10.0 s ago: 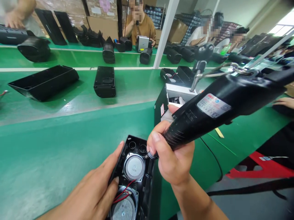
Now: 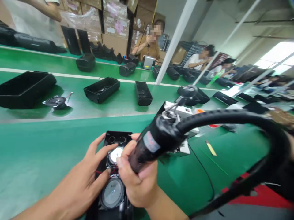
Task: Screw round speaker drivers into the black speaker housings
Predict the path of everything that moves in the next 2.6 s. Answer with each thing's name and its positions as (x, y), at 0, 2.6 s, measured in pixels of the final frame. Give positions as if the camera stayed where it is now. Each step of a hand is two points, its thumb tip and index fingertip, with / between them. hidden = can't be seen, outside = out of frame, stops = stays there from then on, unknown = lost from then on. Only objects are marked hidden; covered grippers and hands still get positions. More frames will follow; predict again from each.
black electric screwdriver: (152, 144) (173, 197)
right hand: (118, 159)/(123, 160) (161, 183)/(149, 215)

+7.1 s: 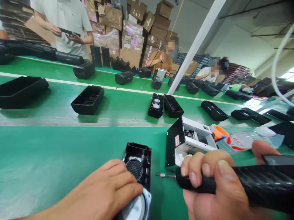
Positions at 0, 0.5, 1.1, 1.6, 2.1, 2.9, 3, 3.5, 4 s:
black electric screwdriver: (243, 183) (200, 136) (193, 132) (196, 134) (181, 132) outside outside (254, 185) (208, 191)
black speaker housing: (136, 180) (137, 172) (137, 170) (138, 172) (139, 175) (148, 184) (148, 185) (145, 189) (146, 190)
small round speaker driver: hidden (135, 170) (135, 170) (135, 170) (136, 170) (145, 175) (145, 175) (146, 176) (148, 179)
right hand: (214, 157)/(258, 138) (165, 133)/(185, 120) (159, 134)/(176, 121) (155, 140)/(161, 133) (147, 141)/(157, 130) (237, 151)/(282, 146) (233, 150)/(272, 145) unknown

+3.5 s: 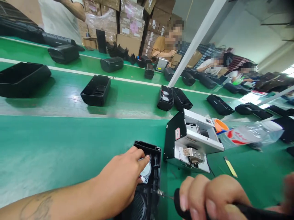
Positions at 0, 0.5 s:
black electric screwdriver: (271, 184) (214, 190)

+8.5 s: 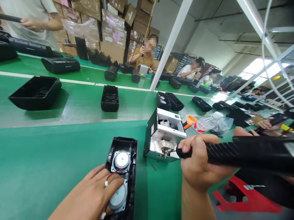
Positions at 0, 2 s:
large round speaker driver: (117, 196) (122, 186)
left hand: (99, 205)/(122, 191) (130, 167)/(145, 162)

